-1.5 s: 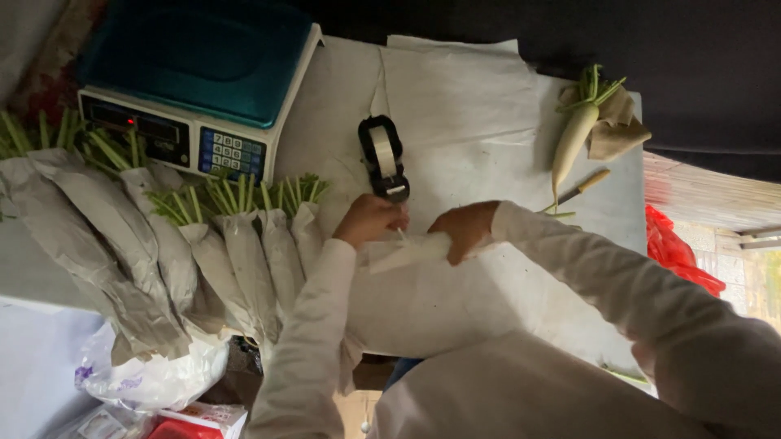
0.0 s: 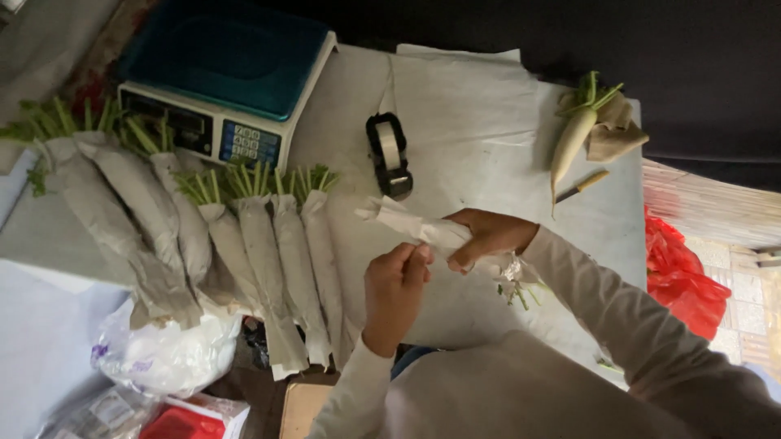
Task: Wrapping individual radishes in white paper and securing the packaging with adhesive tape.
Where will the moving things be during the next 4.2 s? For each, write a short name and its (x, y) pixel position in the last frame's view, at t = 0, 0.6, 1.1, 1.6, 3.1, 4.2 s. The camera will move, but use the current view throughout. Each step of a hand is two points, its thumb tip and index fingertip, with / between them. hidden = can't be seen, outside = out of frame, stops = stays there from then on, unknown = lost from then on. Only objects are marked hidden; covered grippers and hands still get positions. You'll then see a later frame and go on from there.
paper-wrapped white radish: (444, 237) (451, 281) (379, 246) (227, 228) hidden hidden
white wrapping paper sheet: (464, 101) (464, 101) (464, 101) (464, 101) (470, 90) (491, 131)
left hand: (422, 246)/(430, 266) (432, 293)/(424, 275) (385, 303)/(368, 285) (259, 257)/(209, 254) (489, 109)/(483, 115) (511, 165)/(509, 165)
right hand: (445, 268)/(440, 257) (439, 302)/(435, 288) (383, 316)/(361, 285) (431, 325)/(411, 309) (570, 353)/(562, 346) (568, 335)/(555, 322)

